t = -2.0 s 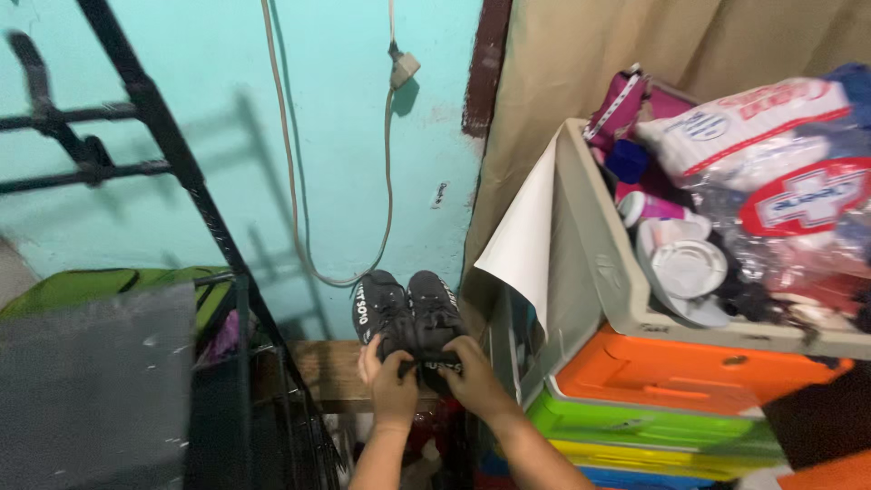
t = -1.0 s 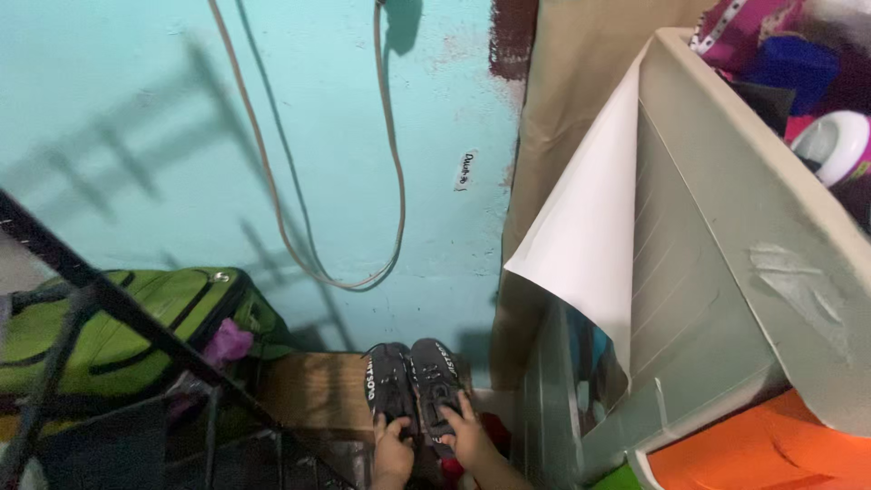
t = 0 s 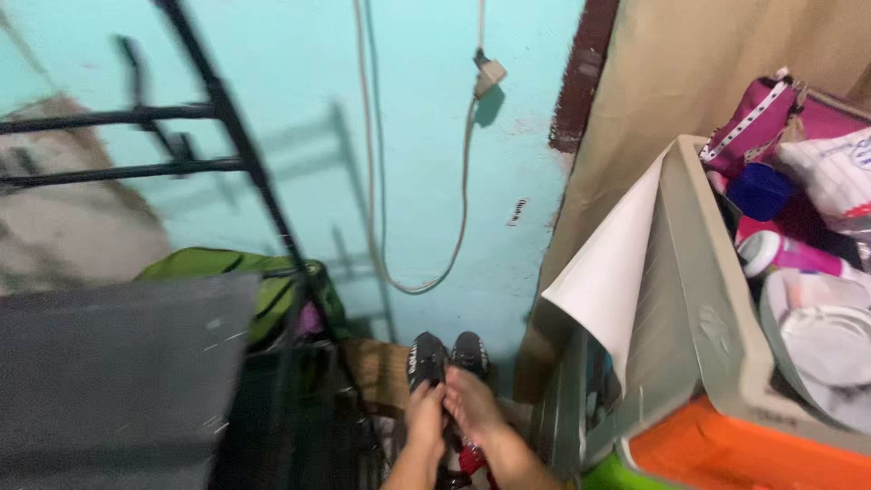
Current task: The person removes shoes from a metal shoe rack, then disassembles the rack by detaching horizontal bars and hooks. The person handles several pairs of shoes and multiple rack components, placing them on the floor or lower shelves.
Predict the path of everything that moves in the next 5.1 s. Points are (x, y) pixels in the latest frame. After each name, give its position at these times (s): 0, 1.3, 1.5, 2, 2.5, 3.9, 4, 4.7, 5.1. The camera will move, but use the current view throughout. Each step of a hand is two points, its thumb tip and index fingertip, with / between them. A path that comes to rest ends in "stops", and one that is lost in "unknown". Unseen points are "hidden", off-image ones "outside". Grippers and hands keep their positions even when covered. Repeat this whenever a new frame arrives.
left hand: (441, 384)/(431, 376) outside outside outside outside outside outside outside outside
right hand: (452, 371)/(445, 366) outside outside outside outside outside outside outside outside

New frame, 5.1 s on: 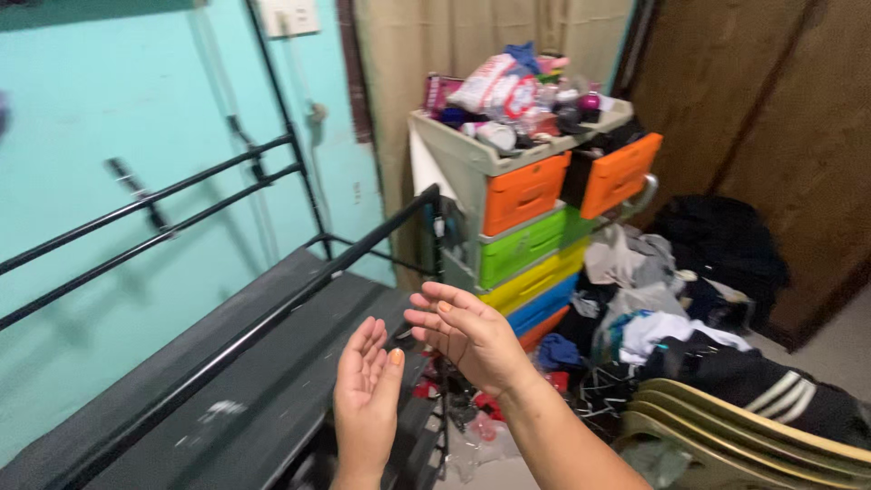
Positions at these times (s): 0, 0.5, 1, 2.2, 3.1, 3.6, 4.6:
left hand: (396, 357)/(371, 321) (446, 281)/(416, 257) (434, 274)/(405, 252) (422, 284)/(409, 270) (412, 289)/(404, 278) (383, 283)/(374, 265) (328, 284)/(316, 254)
right hand: (446, 304)/(426, 288) (479, 255)/(465, 245) (445, 244)/(431, 237) (437, 251)/(419, 248) (435, 257)/(419, 253) (427, 276)/(409, 258) (410, 241)/(382, 243)

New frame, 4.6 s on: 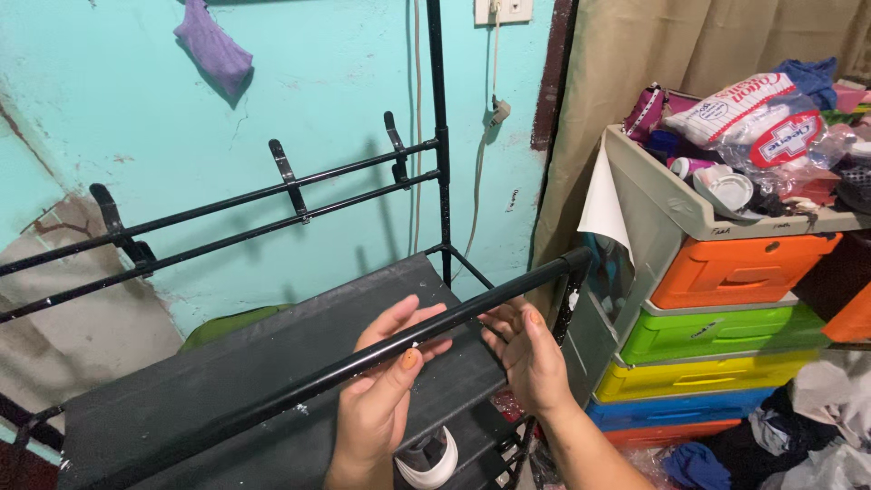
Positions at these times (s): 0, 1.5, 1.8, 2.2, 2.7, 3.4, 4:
left hand: (410, 353)/(414, 305) (434, 361)/(434, 310) (435, 360)/(435, 312) (440, 360)/(440, 314) (437, 363)/(433, 314) (381, 435)/(408, 368) outside/(218, 480)
right hand: (532, 314)/(499, 298) (528, 317)/(499, 300) (528, 318)/(500, 301) (530, 319)/(501, 303) (530, 317)/(502, 300) (622, 323)/(553, 319) (555, 338)/(513, 325)

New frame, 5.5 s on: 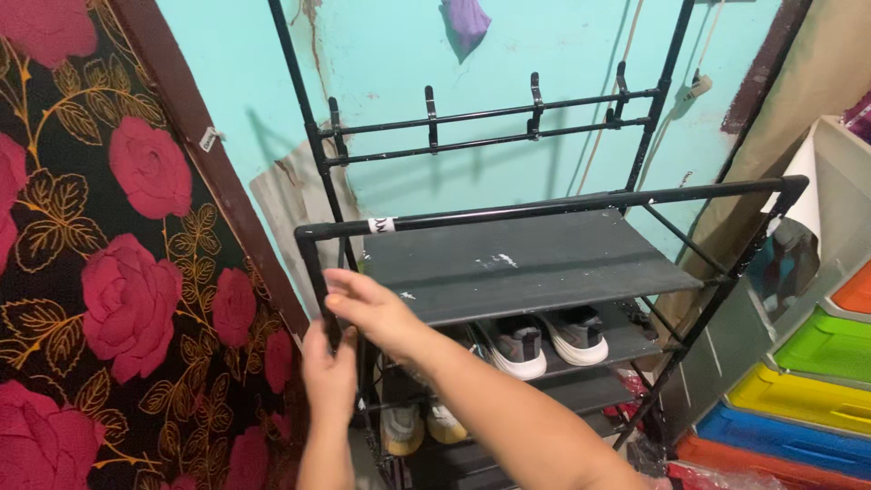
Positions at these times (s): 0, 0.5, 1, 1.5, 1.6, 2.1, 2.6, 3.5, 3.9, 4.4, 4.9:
left hand: (347, 330)/(335, 310) (345, 334)/(321, 307) (344, 335)/(341, 319) (352, 332)/(335, 310) (349, 331)/(333, 309) (240, 397)/(166, 405) (262, 376)/(195, 360) (140, 413)/(35, 412) (48, 430)/outside outside (140, 360)/(158, 334)
right hand: (336, 300)/(328, 275) (309, 288)/(303, 292) (327, 298)/(322, 278) (321, 294)/(308, 301) (319, 296)/(314, 306) (321, 293)/(312, 305) (318, 292)/(309, 307) (146, 388)/(145, 354) (40, 402)/(43, 366) (69, 387)/(78, 354) (211, 332)/(205, 308)

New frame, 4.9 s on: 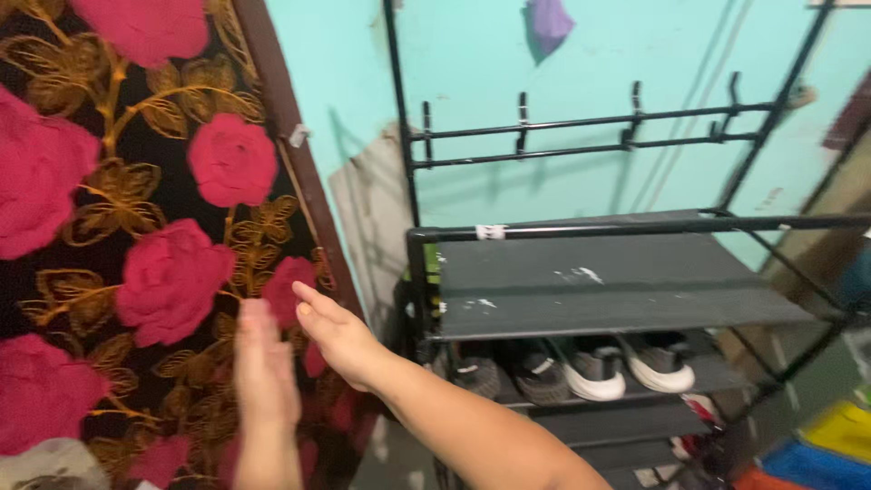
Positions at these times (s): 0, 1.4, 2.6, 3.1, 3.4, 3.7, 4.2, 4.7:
left hand: (243, 329)/(252, 307) (746, 355)/(717, 328) (794, 314)/(786, 318) (854, 282)/(832, 264) outside (867, 231)/(852, 225) outside (695, 308)/(688, 282)
right hand: (302, 310)/(294, 288) (853, 279)/(827, 268) (833, 258)/(798, 264) outside/(850, 207) (848, 197)/(827, 212) (851, 198)/(839, 220) outside (801, 299)/(849, 261)

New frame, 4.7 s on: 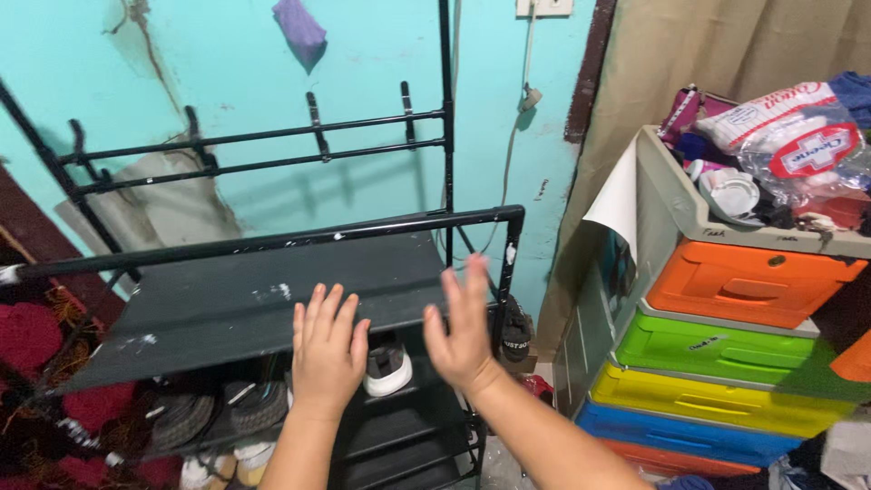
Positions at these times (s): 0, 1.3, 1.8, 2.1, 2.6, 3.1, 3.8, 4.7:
white and grey sneaker with black laces (left of pair): hidden (313, 363) (326, 372) (371, 395) (513, 459) (557, 363) (535, 303) (505, 314)
white and grey sneaker with black laces (right of pair): (386, 367) (384, 355) (384, 366) (432, 386) (575, 450) (608, 353) (575, 299) (539, 312)
left hand: (364, 325)/(353, 300) (334, 372)/(310, 353) (359, 399)/(341, 382) (413, 451)/(395, 433) outside (590, 417)/(571, 402) (563, 347)/(548, 340) (512, 347)/(509, 336)
right hand: (431, 308)/(448, 268) (371, 367)/(382, 333) (376, 397)/(387, 374) (433, 451)/(446, 422) outside/(600, 488) (620, 416)/(626, 394) (584, 348)/(589, 331) (544, 345)/(546, 332)

